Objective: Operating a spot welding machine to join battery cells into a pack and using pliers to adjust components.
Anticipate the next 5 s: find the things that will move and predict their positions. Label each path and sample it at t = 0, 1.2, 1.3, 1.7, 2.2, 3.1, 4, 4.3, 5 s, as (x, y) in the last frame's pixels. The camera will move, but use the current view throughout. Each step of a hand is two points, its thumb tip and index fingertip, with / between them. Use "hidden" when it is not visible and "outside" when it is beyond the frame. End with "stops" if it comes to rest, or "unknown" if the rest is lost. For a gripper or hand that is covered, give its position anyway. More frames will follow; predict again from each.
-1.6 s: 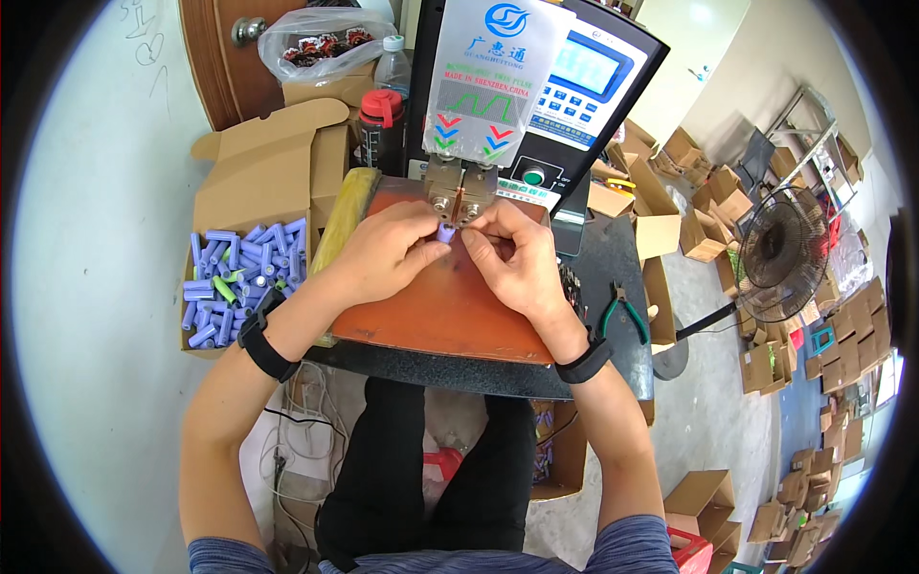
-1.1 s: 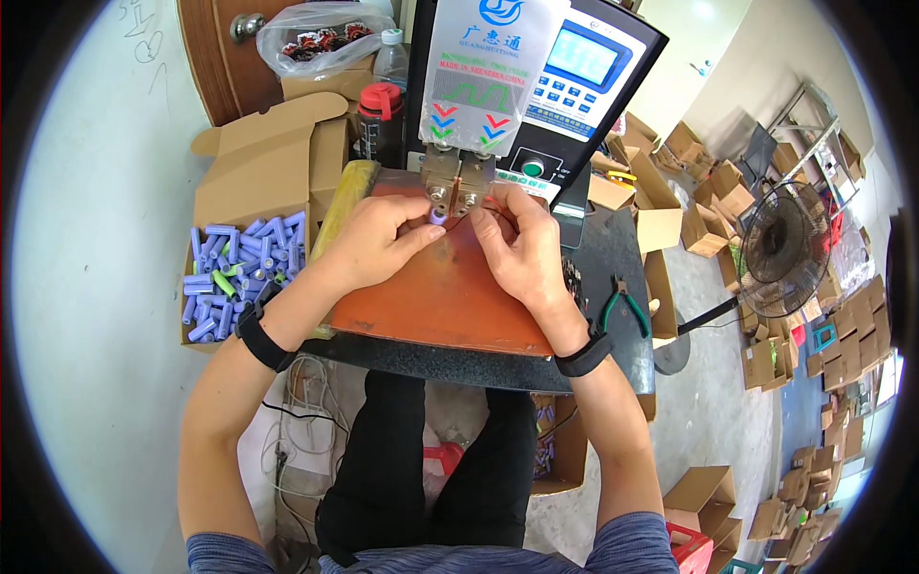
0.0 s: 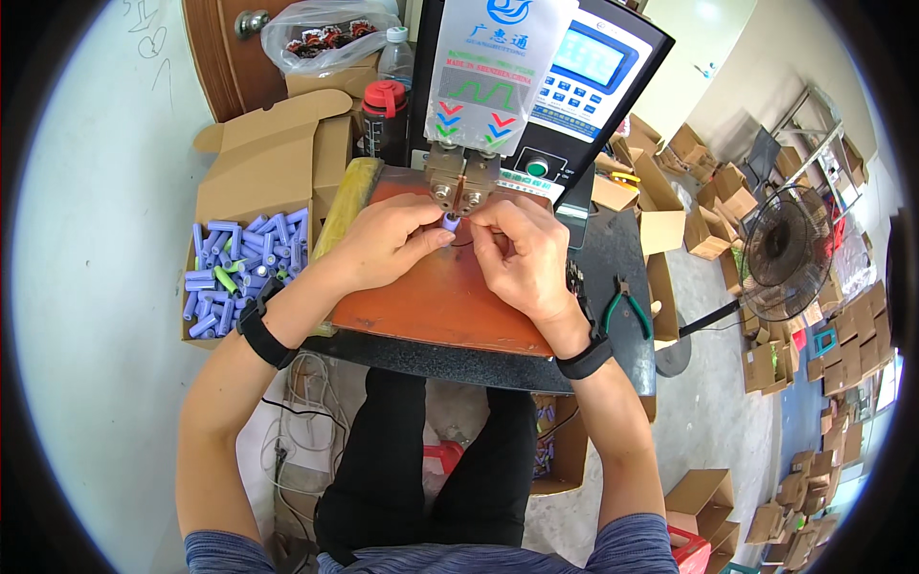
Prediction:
purple battery cell with wire lead: (449, 222) (445, 225) (467, 228) (458, 226) (460, 224) (452, 226) stops
left hand: (447, 239)/(438, 230) (445, 241)/(443, 226) (452, 248)/(451, 228) (223, 238)/(228, 220) (232, 234)/(229, 224) (225, 239)/(213, 229) (246, 248)/(233, 235) (239, 249)/(245, 225) (232, 250)/(266, 232)

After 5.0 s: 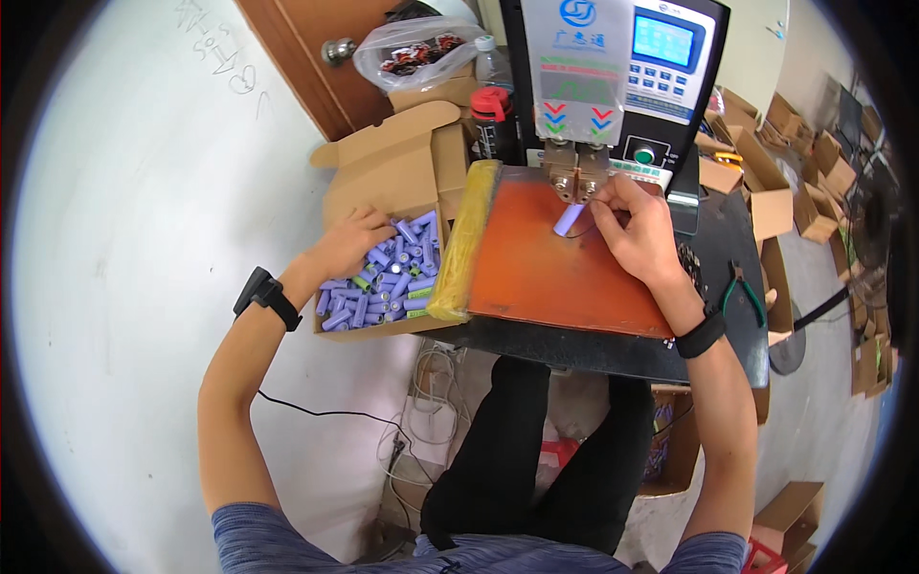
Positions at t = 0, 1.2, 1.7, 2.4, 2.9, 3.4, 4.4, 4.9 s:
bunch of purple battery cells: hidden hidden hidden (371, 236) (341, 226) (352, 238) (337, 214) (369, 249)
left hand: (359, 252)/(392, 234) (362, 260)/(385, 245) (359, 264)/(374, 252) (360, 263)/(371, 243) (364, 250)/(361, 213) (380, 260)/(372, 225) (366, 225)/(357, 200) (410, 269)/(399, 244)

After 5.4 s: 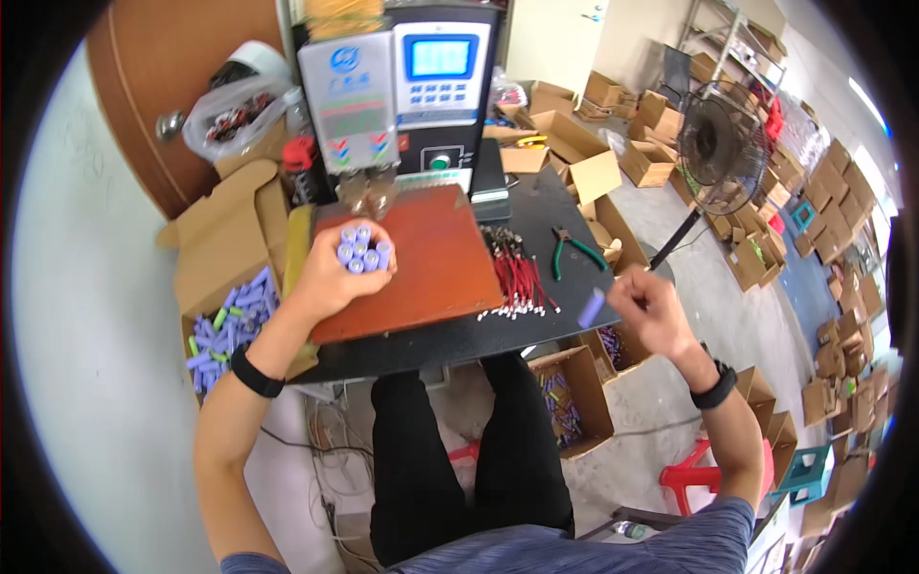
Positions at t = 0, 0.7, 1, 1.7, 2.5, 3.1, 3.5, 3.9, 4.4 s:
bunch of purple battery cells: (362, 251) (332, 275) (326, 268) (360, 266) (379, 269) (383, 268) (386, 267) (385, 263) (386, 256)
green-handled pliers: (569, 247) (569, 247) (568, 248) (592, 257) (431, 263) (430, 257) (444, 259) (436, 258) (423, 291)
left hand: (389, 277)/(385, 255) (362, 298)/(352, 268) (348, 290)/(334, 258) (388, 294)/(394, 251) (388, 298)/(393, 267) (386, 302)/(396, 267) (395, 299)/(403, 262) (396, 296)/(400, 262) (399, 285)/(402, 256)
right hand: (614, 296)/(619, 303) (581, 263)/(596, 256) (542, 262)/(577, 252) (606, 271)/(604, 260) (480, 267)/(451, 232) (474, 248)/(445, 228) (464, 272)/(471, 257) (457, 270)/(466, 253) (430, 303)/(444, 290)

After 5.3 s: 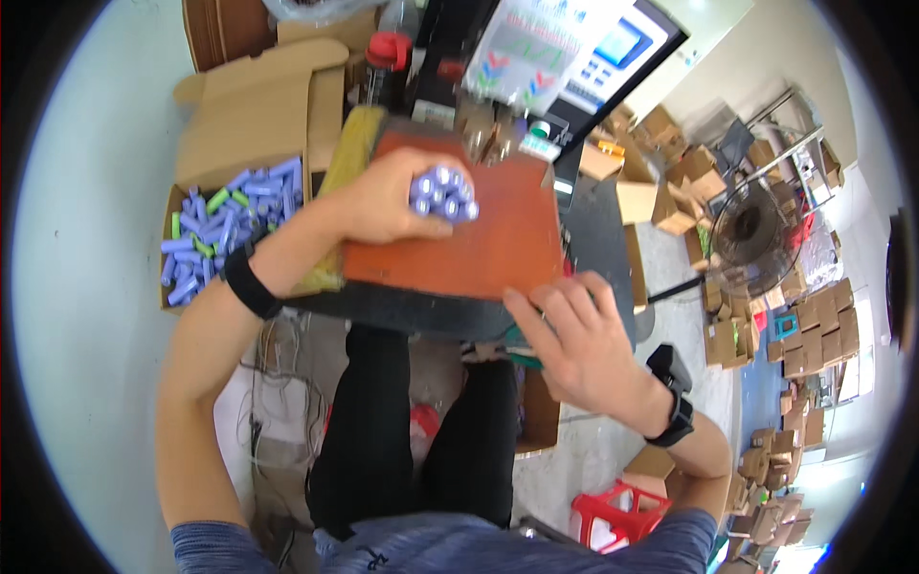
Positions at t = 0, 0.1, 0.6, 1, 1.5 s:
green-handled pliers: (503, 352) (492, 357) (490, 348) (572, 335) (603, 254)
right hand: (547, 346)/(520, 292) (534, 350)/(507, 299) (515, 345)/(497, 311) (574, 342)/(578, 300) (592, 266)/(614, 259)

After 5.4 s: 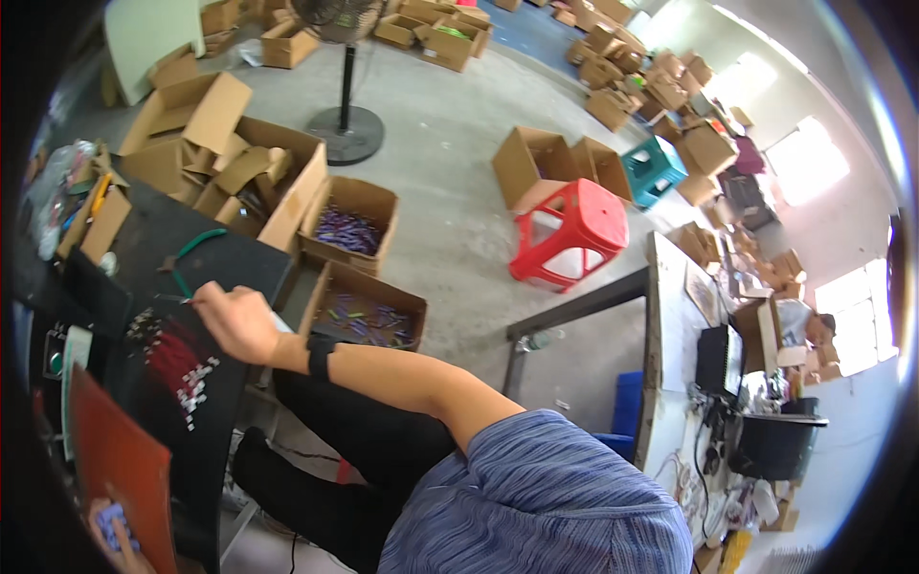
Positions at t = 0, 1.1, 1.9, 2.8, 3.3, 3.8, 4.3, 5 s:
bunch of purple battery cells: (115, 527) (109, 500) stops
red and black wire lead: (175, 300) (95, 453) (96, 474) (94, 475) (91, 481) (92, 479) (97, 485) (93, 486)
left hand: (112, 515)/(103, 499) (120, 496)/(104, 486) (115, 492)/(95, 479) (114, 492)/(101, 483) (111, 489)/(98, 480) (112, 491)/(94, 476) (112, 491)/(95, 477) (114, 494)/(100, 485)
right hand: (203, 315)/(199, 305) (85, 442)/(84, 439) (98, 468)/(93, 471) (94, 467)/(89, 466) (88, 468)/(84, 472) (95, 473)/(89, 474) stops

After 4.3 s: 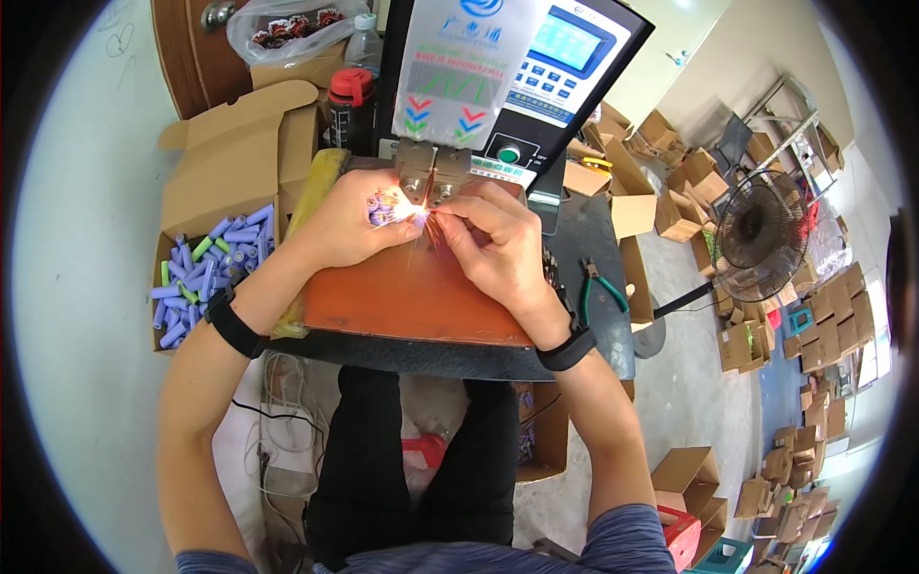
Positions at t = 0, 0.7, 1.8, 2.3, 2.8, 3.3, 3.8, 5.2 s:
red and black wire lead: (432, 215) (430, 207) (422, 220) (429, 228) (447, 224) (439, 232) (440, 230) hidden
left hand: (417, 235)/(421, 205) (404, 232)/(402, 207) (403, 224)/(405, 210) (419, 253)/(426, 214) (430, 241)/(421, 222) (416, 239)/(415, 221) (417, 241)/(419, 218) (424, 228)/(418, 217)
right hand: (447, 216)/(445, 206) (441, 214)/(441, 208) (435, 227)/(436, 214) (438, 233)/(440, 223) (460, 212)/(470, 212) (458, 214)/(468, 215) (450, 221)/(459, 216) (601, 373)/(605, 364)

